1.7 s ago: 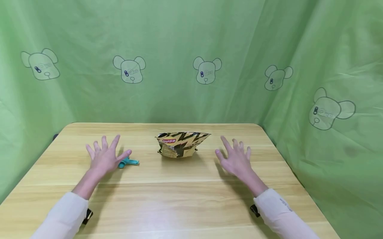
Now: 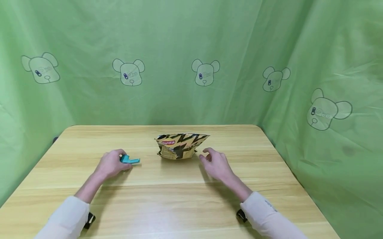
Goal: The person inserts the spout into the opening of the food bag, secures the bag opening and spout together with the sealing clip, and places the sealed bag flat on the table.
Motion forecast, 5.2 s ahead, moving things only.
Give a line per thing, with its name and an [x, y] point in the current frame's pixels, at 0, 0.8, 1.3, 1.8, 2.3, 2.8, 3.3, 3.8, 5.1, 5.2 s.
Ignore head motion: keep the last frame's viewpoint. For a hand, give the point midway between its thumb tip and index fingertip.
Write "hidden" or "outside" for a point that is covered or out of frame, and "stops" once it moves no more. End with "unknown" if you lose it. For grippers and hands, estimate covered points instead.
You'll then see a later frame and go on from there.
teal spout with round cap: [126, 158] [153, 159] [167, 160] [169, 159] [170, 167] [172, 168] [173, 163] [169, 165] [166, 164] [166, 164]
teal hinged sealing clip: [129, 161] [157, 163] [170, 163] [172, 163] [170, 167] [171, 168] [176, 170] [180, 174] [179, 179] [179, 179]
left hand: [140, 161] [167, 163] [181, 161] [182, 161] [182, 160] [182, 161] [186, 163] [182, 163] [179, 161] [179, 161]
right hand: [210, 152] [195, 157] [189, 160] [191, 160] [191, 159] [194, 159] [194, 163] [197, 167] [198, 159] [197, 155]

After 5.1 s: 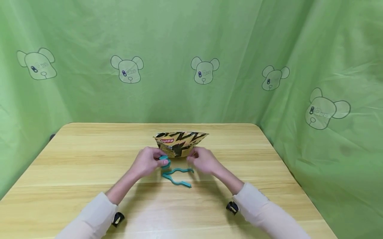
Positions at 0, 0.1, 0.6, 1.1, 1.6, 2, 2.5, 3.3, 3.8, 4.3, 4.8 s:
teal spout with round cap: [165, 162] [165, 162] [165, 161] [164, 161] [164, 160] [161, 155] [155, 138] [157, 129] stops
left hand: [178, 159] [178, 159] [178, 158] [177, 158] [177, 157] [174, 152] [168, 135] [169, 125] [170, 128] stops
right hand: [197, 158] [196, 154] [190, 133] [186, 128] stops

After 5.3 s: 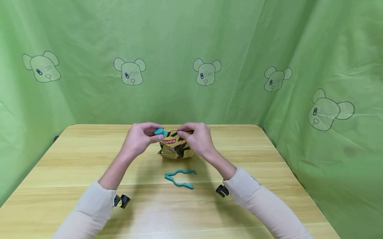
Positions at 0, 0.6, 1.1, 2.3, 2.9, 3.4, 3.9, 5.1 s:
teal hinged sealing clip: [180, 179] [180, 179] [180, 179] [180, 179] [180, 178] [181, 179] [180, 179] [152, 157]
left hand: [174, 132] [174, 132] [172, 132] [182, 166] [185, 177] [185, 181] [184, 181] [155, 160]

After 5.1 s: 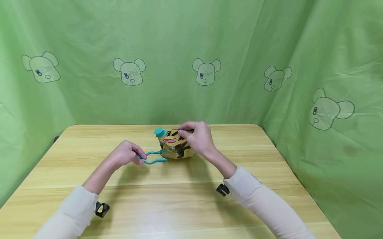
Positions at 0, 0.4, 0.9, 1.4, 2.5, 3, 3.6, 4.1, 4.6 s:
teal hinged sealing clip: [151, 157] [143, 147] [141, 143] [147, 142] [161, 136] stops
left hand: [155, 160] [148, 151] [145, 146] [151, 144] [165, 137] [167, 136] stops

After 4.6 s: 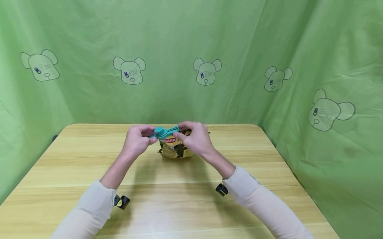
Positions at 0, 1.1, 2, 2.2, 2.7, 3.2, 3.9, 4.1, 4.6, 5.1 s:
left hand: [168, 134] [176, 135] [177, 135] [178, 135] [177, 136] [177, 135] [177, 136] [176, 136] [171, 142] [173, 145]
right hand: [184, 131] [184, 132] [184, 131] [184, 131] [183, 131] [183, 131] [208, 133] [209, 136] [208, 143] [206, 143]

